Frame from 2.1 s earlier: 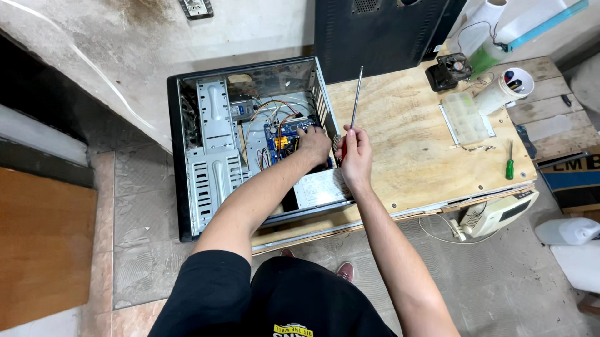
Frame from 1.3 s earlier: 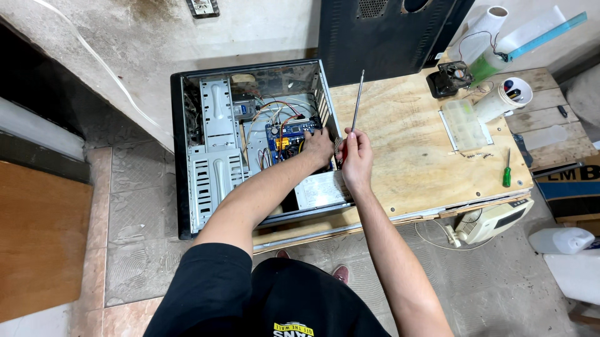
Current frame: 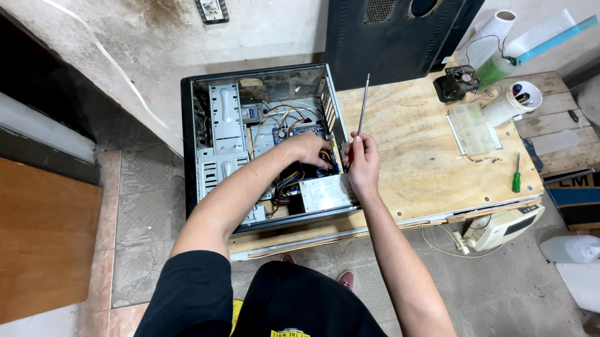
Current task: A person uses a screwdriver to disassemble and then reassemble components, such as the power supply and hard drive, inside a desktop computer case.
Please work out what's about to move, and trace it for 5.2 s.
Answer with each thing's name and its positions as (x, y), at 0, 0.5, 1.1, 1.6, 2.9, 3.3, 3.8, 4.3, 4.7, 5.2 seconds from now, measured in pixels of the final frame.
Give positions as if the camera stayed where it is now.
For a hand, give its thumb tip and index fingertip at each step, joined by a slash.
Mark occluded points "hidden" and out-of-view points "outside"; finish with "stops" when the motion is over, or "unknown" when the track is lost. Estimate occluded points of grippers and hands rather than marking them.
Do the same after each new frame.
bundle of multicolored power cables: (295, 175) (306, 163) (306, 162) (307, 161) (307, 158) (306, 161) (319, 154) (319, 148) (316, 163) (302, 158)
left hand: (330, 163)/(327, 148) (323, 135)/(322, 133) (317, 133)/(317, 139) (323, 132)/(319, 138) (324, 125)/(325, 125) (316, 135)/(320, 131) (316, 156)/(316, 139) (309, 156)/(309, 141) (318, 154)/(315, 150) (287, 108)/(293, 106)

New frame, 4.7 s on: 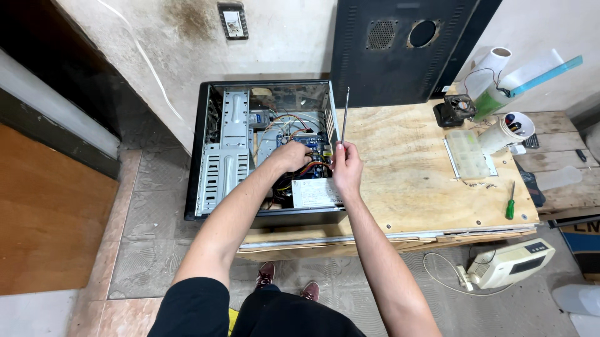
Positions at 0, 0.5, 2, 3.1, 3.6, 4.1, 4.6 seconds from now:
left hand: (310, 158)/(309, 155) (288, 115)/(293, 114) (291, 110)/(288, 112) (265, 207)/(267, 206) (268, 208)/(269, 205) (277, 196)/(273, 192) (294, 162)/(298, 152)

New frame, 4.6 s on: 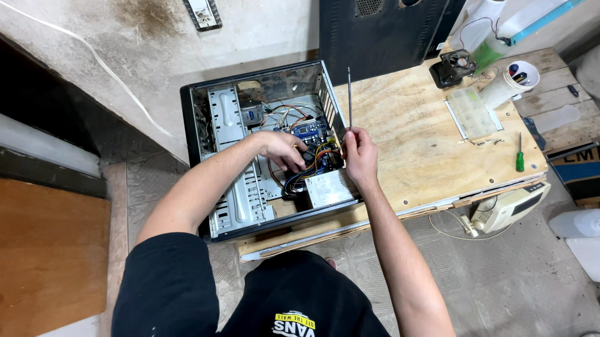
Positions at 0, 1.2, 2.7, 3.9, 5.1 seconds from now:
long red-handled screwdriver: (351, 117) (354, 119) (421, 182) (413, 165) (408, 177)
left hand: (303, 168)/(303, 153) (315, 144)/(316, 140) (407, 171)/(400, 155) (383, 169)/(383, 168) (380, 180)/(373, 179)
right hand: (350, 133)/(344, 131) (355, 134)/(348, 132) (442, 202)/(434, 186) (441, 150)/(435, 158) (435, 165)/(424, 169)

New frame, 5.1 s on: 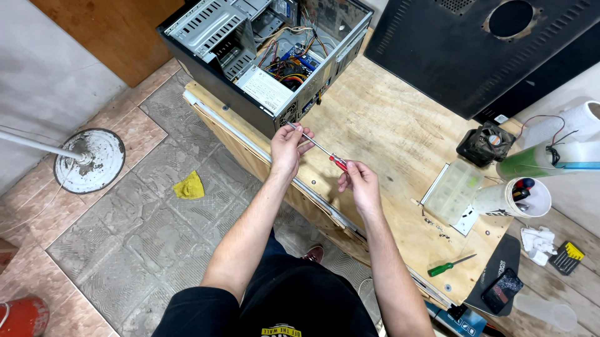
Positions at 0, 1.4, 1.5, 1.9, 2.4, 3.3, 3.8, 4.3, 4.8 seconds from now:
left hand: (301, 127)/(300, 124) (301, 127)/(302, 126) (307, 130)/(307, 131) (309, 132)/(310, 124) (315, 131)/(317, 133) (315, 137)/(311, 125) (313, 132)/(311, 124) stops
right hand: (350, 163)/(343, 161) (339, 166)/(345, 153) (340, 165)/(340, 156) (361, 158)/(351, 152) (342, 165)/(350, 147) (354, 157)/(345, 154) (341, 160)/(354, 144) (341, 163)/(343, 152) (345, 159)/(344, 154)

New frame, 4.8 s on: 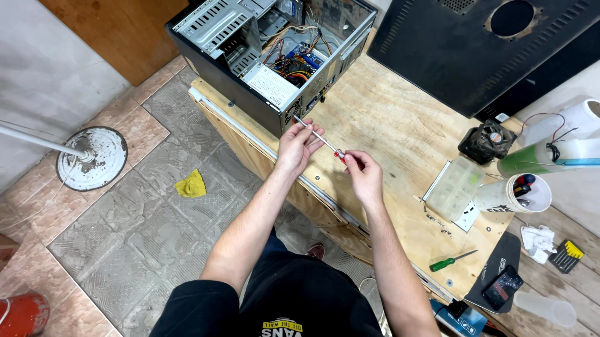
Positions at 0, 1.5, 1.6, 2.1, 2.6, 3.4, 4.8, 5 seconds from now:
long red-handled screwdriver: (329, 146) (333, 140) (332, 139) (330, 139) (334, 143) (336, 137) (339, 120) (338, 118)
left hand: (312, 127)/(311, 120) (307, 122)/(309, 120) (307, 123)/(309, 120) (303, 118)/(303, 116) (306, 120)/(305, 115) (304, 119)/(303, 116) (300, 112)/(302, 113) (301, 113)/(302, 109)
right hand: (347, 156)/(347, 151) (346, 149)/(357, 135) (353, 145)/(357, 138) (343, 151)/(353, 135) (349, 147)/(348, 143) (350, 140)/(352, 136) (348, 126)/(359, 111) (354, 112)/(367, 101)

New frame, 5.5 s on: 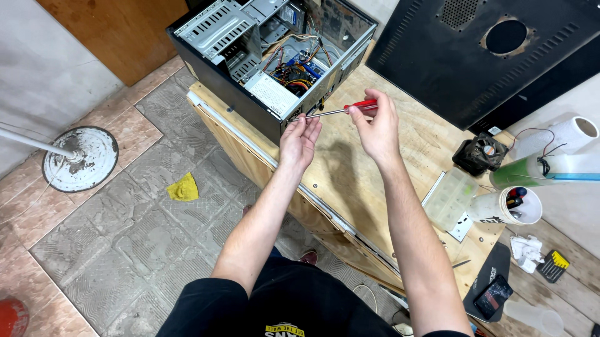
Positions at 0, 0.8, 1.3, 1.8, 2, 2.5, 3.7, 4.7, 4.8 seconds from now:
long red-handled screwdriver: (338, 111) (378, 152) (455, 188) (462, 223) (463, 222) (404, 187) (337, 150) stops
small metal screw: (296, 118) (331, 150) (378, 189) (427, 228) (428, 228) hidden hidden hidden hidden
left hand: (302, 118)/(304, 115) (330, 150)/(334, 145) (401, 200)/(401, 196) (421, 235)/(420, 237) (420, 235)/(419, 237) (398, 178)/(404, 177) (315, 133)/(315, 132) (319, 134)/(321, 135) (319, 134)/(321, 135)
right hand: (352, 110)/(366, 90) (405, 149)/(411, 139) (469, 213)/(471, 214) (478, 256)/(479, 255) (479, 256)/(479, 255) (423, 208)/(427, 205) (358, 155)/(354, 159) (350, 163)/(356, 154) (351, 161)/(363, 150)

